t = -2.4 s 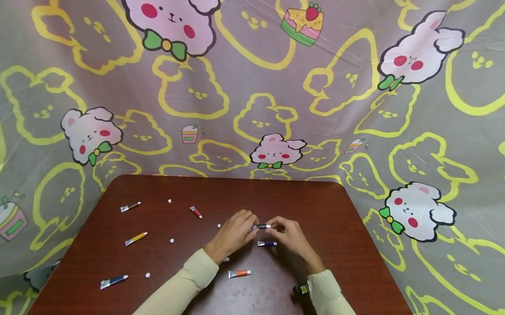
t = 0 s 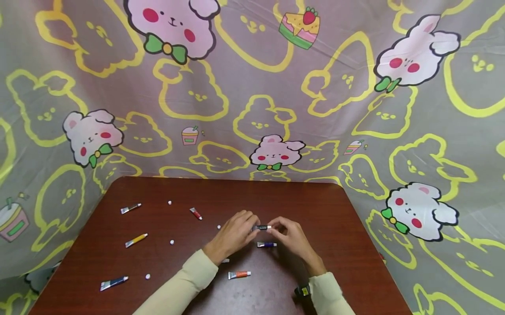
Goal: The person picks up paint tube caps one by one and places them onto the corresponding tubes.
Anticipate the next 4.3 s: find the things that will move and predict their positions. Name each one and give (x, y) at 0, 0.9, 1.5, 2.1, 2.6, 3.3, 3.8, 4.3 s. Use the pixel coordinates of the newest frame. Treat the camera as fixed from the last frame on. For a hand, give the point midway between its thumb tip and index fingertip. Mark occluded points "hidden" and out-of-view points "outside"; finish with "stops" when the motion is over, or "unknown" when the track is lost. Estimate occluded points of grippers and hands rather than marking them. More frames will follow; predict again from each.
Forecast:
black paint tube: (261, 227) (262, 230) (260, 224) (250, 233) (246, 237) (241, 237) stops
small white cap: (269, 227) (269, 229) (266, 224) (257, 233) (253, 236) stops
left hand: (258, 229) (260, 232) (256, 226) (247, 232) (243, 237) (232, 233) (219, 227) (207, 221)
right hand: (268, 229) (268, 231) (273, 225) (271, 227) (267, 226) (261, 225) (257, 227) (255, 227)

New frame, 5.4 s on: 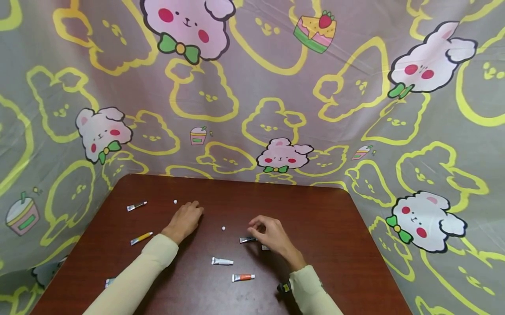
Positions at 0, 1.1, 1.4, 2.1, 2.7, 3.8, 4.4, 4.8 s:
red paint tube: hidden (196, 216) (197, 217) (201, 218) (200, 224) (200, 231) (203, 234) (203, 236)
left hand: (197, 217) (194, 215) (195, 216) (197, 217) (197, 224) (198, 231) (200, 234) (200, 236)
right hand: (249, 230) (235, 229) (232, 228) (225, 227) (222, 228) (223, 232) (225, 237) (225, 239)

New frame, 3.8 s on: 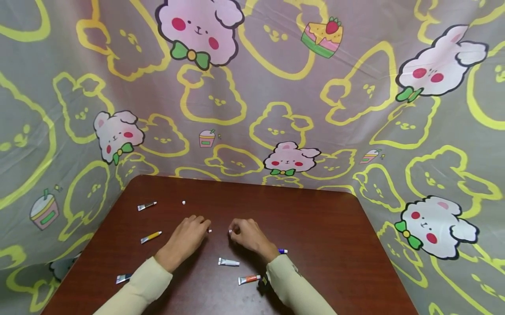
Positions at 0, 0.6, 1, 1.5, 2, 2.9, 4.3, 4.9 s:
red paint tube: (208, 231) (210, 234) (211, 236) (215, 237) (217, 239) (218, 243) (220, 241) (222, 240)
small white cap: (230, 231) (232, 234) (232, 238) (231, 240) (229, 243) stops
left hand: (206, 231) (207, 234) (207, 236) (212, 239) (214, 241) (216, 245) (220, 242) (222, 242)
right hand: (230, 233) (232, 237) (232, 239) (232, 244) (228, 246) (222, 245) (224, 243) (227, 242)

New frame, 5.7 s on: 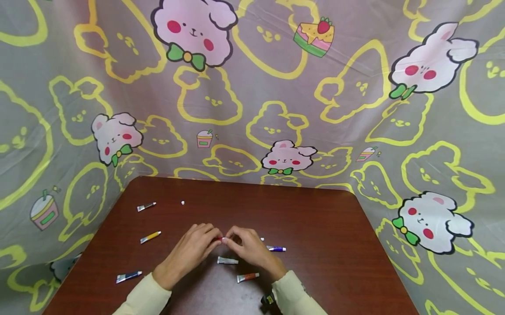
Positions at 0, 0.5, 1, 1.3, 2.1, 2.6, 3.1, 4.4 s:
red paint tube: (219, 239) (220, 239) (222, 240) (223, 240) (219, 241) (212, 246) (209, 249) (204, 249)
small white cap: (223, 239) (224, 239) (226, 239) (227, 240) (224, 240) (217, 245) stops
left hand: (220, 241) (221, 241) (222, 242) (223, 243) (219, 242) (212, 246) (208, 249) (184, 255)
right hand: (223, 242) (223, 242) (226, 241) (226, 242) (225, 240) (227, 236) (227, 234) (219, 227)

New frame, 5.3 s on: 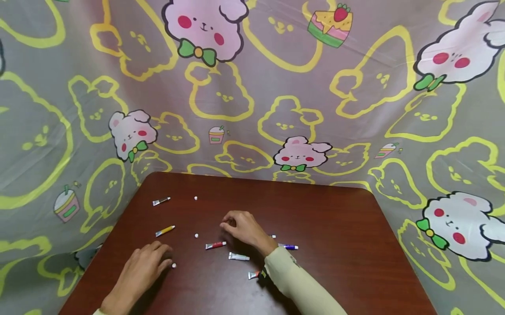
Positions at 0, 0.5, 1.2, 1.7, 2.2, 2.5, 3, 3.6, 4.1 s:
left hand: (170, 259) (160, 261) (153, 265) (150, 266) (149, 267) (148, 268) (146, 269) (146, 270) (153, 264)
right hand: (221, 225) (213, 226) (203, 230) (196, 232) (195, 233) (195, 236) (195, 235) (199, 235) (201, 238)

